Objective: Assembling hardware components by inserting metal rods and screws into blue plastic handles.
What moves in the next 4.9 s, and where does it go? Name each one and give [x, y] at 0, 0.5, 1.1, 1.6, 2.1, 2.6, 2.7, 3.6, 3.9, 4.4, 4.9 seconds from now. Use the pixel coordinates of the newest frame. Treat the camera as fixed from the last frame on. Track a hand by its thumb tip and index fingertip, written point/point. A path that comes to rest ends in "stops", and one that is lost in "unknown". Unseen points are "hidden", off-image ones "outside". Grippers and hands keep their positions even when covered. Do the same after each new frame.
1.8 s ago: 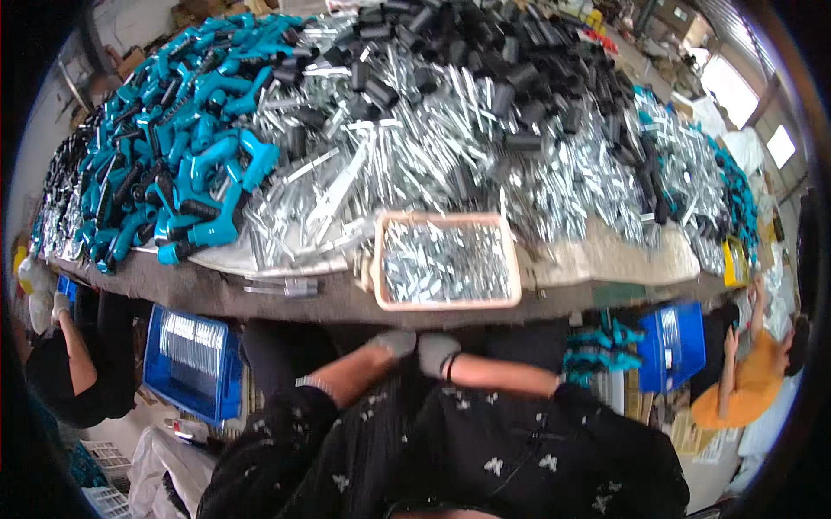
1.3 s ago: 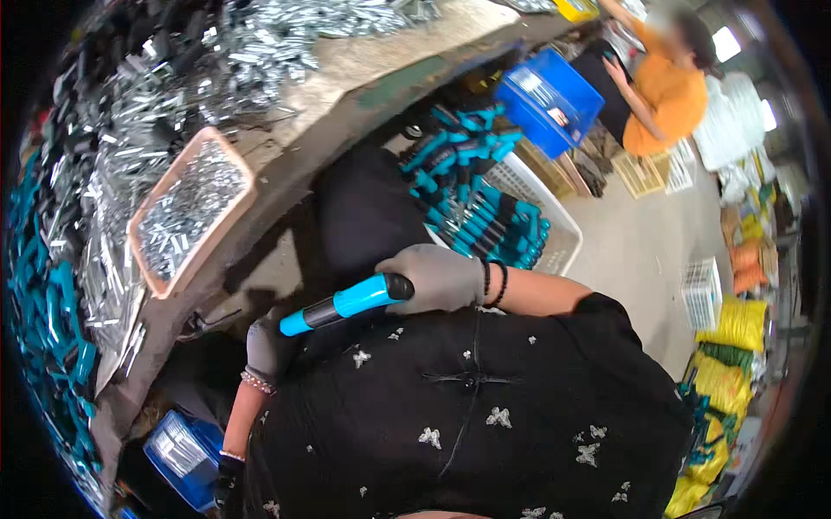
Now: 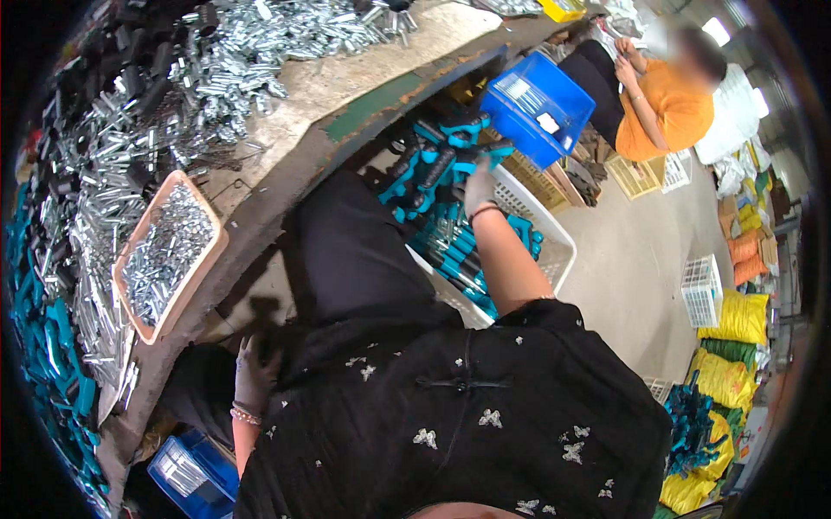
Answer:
slotted metal sleeve: hidden hidden hidden hidden [160, 105] [194, 234] [173, 245] [216, 405] [224, 398] [269, 399] [236, 381]
metal barrel tube: hidden hidden hidden hidden hidden [67, 257] [55, 286] [219, 412] hidden hidden hidden
left hand: [278, 351]/[267, 333] [261, 362]/[247, 343] [227, 401]/[225, 386] [100, 338]/[99, 328] [82, 224]/[78, 208] [76, 261]/[68, 248] [65, 287]/[60, 277] [239, 413]/[223, 383] [240, 395]/[224, 390] [268, 416]/[262, 409] [234, 402]/[234, 402]
right hand: [485, 153]/[472, 166] [415, 161]/[426, 149] [147, 145]/[147, 130] [125, 120]/[133, 108] [176, 57]/[150, 87] [188, 226]/[190, 213] [181, 259]/[174, 236] [217, 417]/[201, 399] [119, 212]/[117, 197] [112, 180]/[118, 167] [156, 143]/[176, 124]

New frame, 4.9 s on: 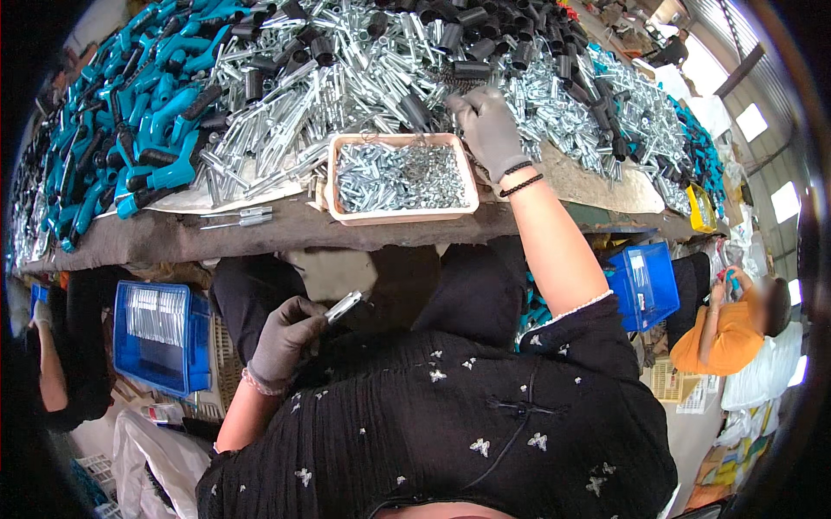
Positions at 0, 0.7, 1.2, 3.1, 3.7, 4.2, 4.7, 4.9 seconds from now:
slotted metal sleeve: [343, 306] [341, 310] [355, 311] hidden [182, 297] [298, 286] [365, 321] [371, 326]
thin metal rod with thick end: hidden hidden hidden hidden hidden [332, 316] [438, 289] [431, 295]
left hand: [323, 319]/[320, 319] [317, 322]/[317, 324] [333, 322]/[330, 325] [180, 325]/[180, 314] [182, 317]/[184, 317] [313, 338]/[313, 326] [350, 349]/[347, 330] [347, 354]/[346, 326]
right hand: [450, 100]/[463, 102] [481, 156]/[483, 150] [466, 132]/[466, 104] [382, 277]/[374, 259] [370, 289]/[360, 283] [330, 334]/[327, 314] [439, 293]/[446, 284] [429, 300]/[437, 291]

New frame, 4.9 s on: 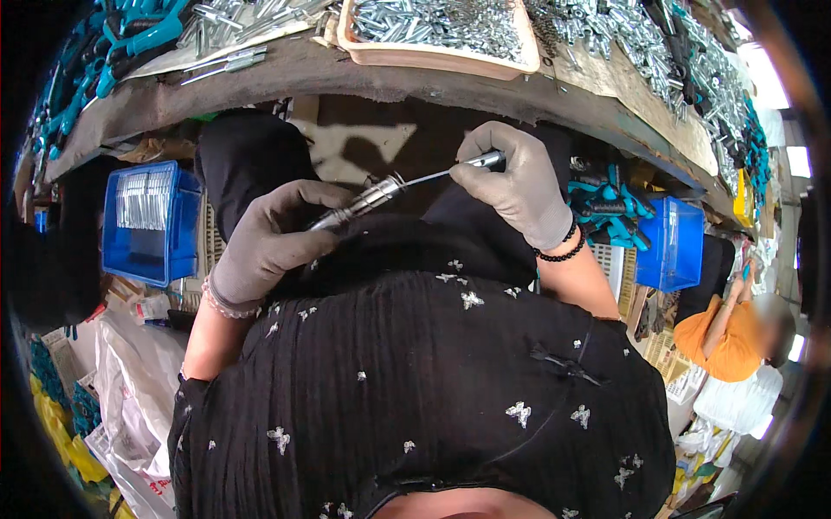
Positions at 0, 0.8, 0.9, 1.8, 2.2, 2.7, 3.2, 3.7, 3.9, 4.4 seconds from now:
slotted metal sleeve: [373, 197] [375, 198] [376, 198] [341, 182] [266, 185] [235, 180] [250, 181] [332, 196] [377, 209] [404, 216]
metal barrel tube: [330, 222] [341, 213] [343, 213] hidden hidden hidden hidden [282, 242] [319, 251] [362, 232]
thin metal rod with thick end: [457, 169] [427, 174] [411, 186] [368, 160] [283, 154] [247, 153] [264, 153] [365, 171] hidden hidden
blue plastic slotted tube: hidden hidden hidden hidden hidden hidden hidden [460, 158] [464, 176] [462, 196]
left hand: [336, 232]/[340, 195] [351, 224]/[345, 202] [352, 224]/[343, 204] [320, 212]/[316, 196] [253, 211]/[256, 198] [222, 208]/[227, 197] [236, 219]/[242, 201] [292, 207]/[295, 209] [339, 214]/[336, 216] [392, 202]/[388, 202]
right hand: [454, 175]/[465, 166] [413, 185]/[415, 180] [416, 179]/[411, 181] [405, 141]/[403, 124] outside outside unknown

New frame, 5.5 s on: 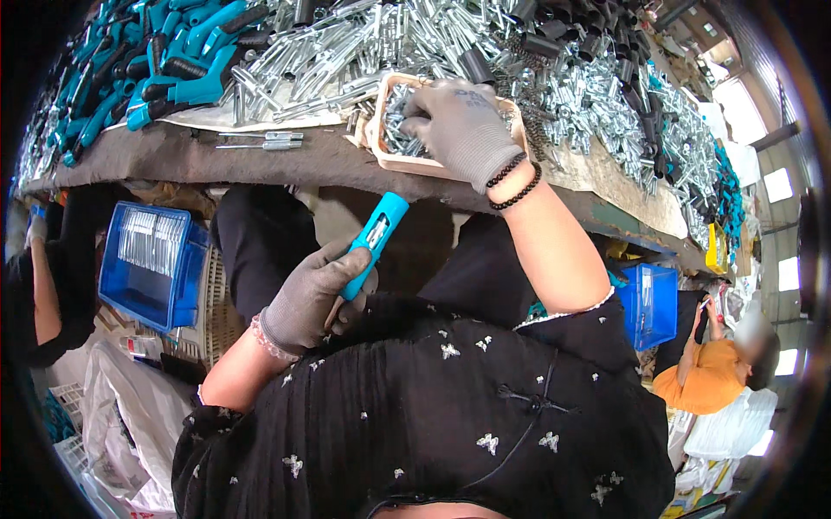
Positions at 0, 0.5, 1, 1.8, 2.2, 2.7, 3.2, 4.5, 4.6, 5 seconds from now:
metal barrel tube: [334, 313] [324, 321] [332, 327] hidden hidden hidden hidden [373, 293] [377, 298] [367, 301]
blue plastic slotted tube: [373, 241] [357, 255] [358, 274] [371, 280] [378, 289] [399, 283] [403, 277] [401, 207] [406, 213] [405, 232]
small metal pin: hidden [367, 241] [369, 260] [381, 272] hidden hidden hidden hidden hidden hidden
left hand: [368, 249]/[374, 268] [356, 265]/[372, 263] [366, 277]/[377, 268] [377, 291]/[384, 283] [387, 306]/[396, 291] [394, 312]/[404, 284] [391, 303]/[402, 280] [384, 216]/[394, 189] [392, 225]/[401, 196] [393, 272]/[400, 232]
right hand: [409, 124]/[417, 116] [384, 236]/[387, 226] [382, 265]/[384, 255] [392, 266]/[390, 255] [399, 280]/[387, 271] [407, 296]/[407, 261] [408, 296]/[407, 268] [438, 218]/[434, 201] [418, 230]/[422, 217] [393, 271]/[387, 233]

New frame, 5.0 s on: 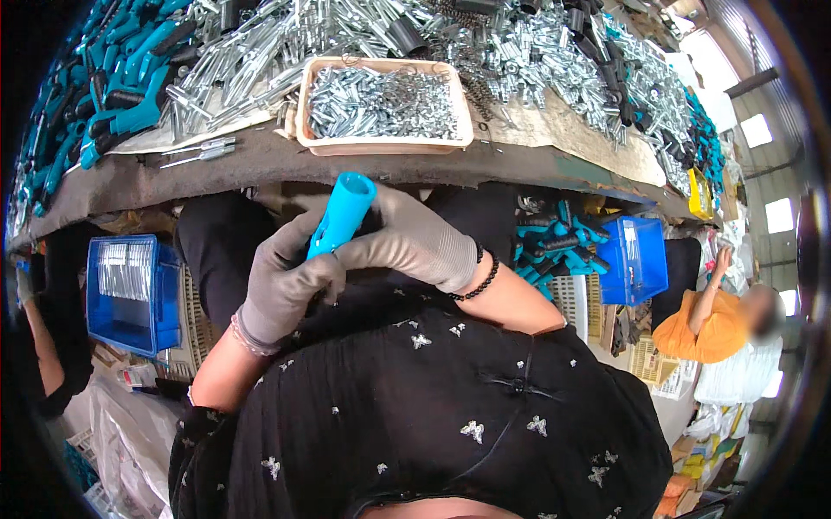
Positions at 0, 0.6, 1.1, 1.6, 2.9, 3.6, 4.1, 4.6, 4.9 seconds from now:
metal barrel tube: [316, 295] [297, 304] [303, 310] [298, 329] hidden hidden hidden hidden hidden
blue plastic slotted tube: [339, 218] [296, 214] [308, 217] [304, 229] [197, 227] [341, 269] [372, 219] [359, 219] [317, 213]
black plastic sleeve: hidden hidden hidden hidden [166, 42] [353, 256] [377, 209] [364, 208] [320, 201]
short metal cylinder: hidden hidden hidden hidden hidden hidden hidden [490, 59] [519, 31]
left hand: [328, 261]/[342, 218] [270, 205]/[322, 209] [267, 201]/[318, 214] [264, 219]/[321, 250] [174, 232]/[218, 220] [318, 267]/[360, 244] [376, 220]/[375, 222] [359, 218]/[367, 225] [311, 208]/[326, 211]
right hand: [327, 260]/[323, 222] [439, 104]/[437, 96] [401, 158]/[395, 155] [316, 245]/[334, 201] [173, 49]/[175, 22] [377, 266]/[351, 215] [544, 95]/[553, 87] [466, 53]/[470, 43] [509, 25]/[510, 28]

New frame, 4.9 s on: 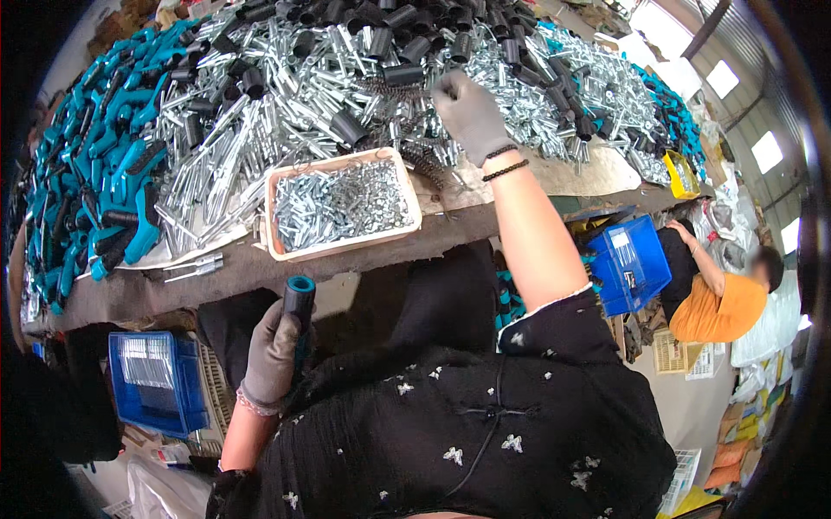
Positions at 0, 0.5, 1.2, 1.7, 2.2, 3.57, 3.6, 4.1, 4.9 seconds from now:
blue plastic slotted tube: [299, 315] [341, 344] [185, 388] [181, 404] [245, 411] [285, 402] [277, 405] [231, 394] [287, 299]
black plastic sleeve: [299, 305] [344, 342] [185, 388] [180, 402] [243, 408] [281, 396] [269, 396] [225, 385] [287, 296]
coil spring: hidden hidden hidden hidden hidden hidden hidden [239, 361] [300, 260]
blue pistol-grip handle: [143, 236] [143, 236] [131, 242] [271, 208] [362, 158] [330, 199] [330, 199] [330, 199] [346, 154]
left hand: [290, 316]/[309, 309] [352, 368]/[344, 336] [191, 400]/[186, 384] [185, 417]/[183, 398] [249, 417]/[247, 408] [275, 413]/[282, 403] [262, 401]/[277, 390] [209, 413]/[258, 375] [299, 314]/[285, 292]
right hand: [433, 89]/[437, 90] [368, 338]/[367, 326] [144, 249]/[130, 232] [227, 183]/[238, 167] [358, 142]/[346, 101] [317, 269]/[314, 243] [324, 287]/[324, 260] [229, 335]/[234, 328] [350, 175]/[356, 135]

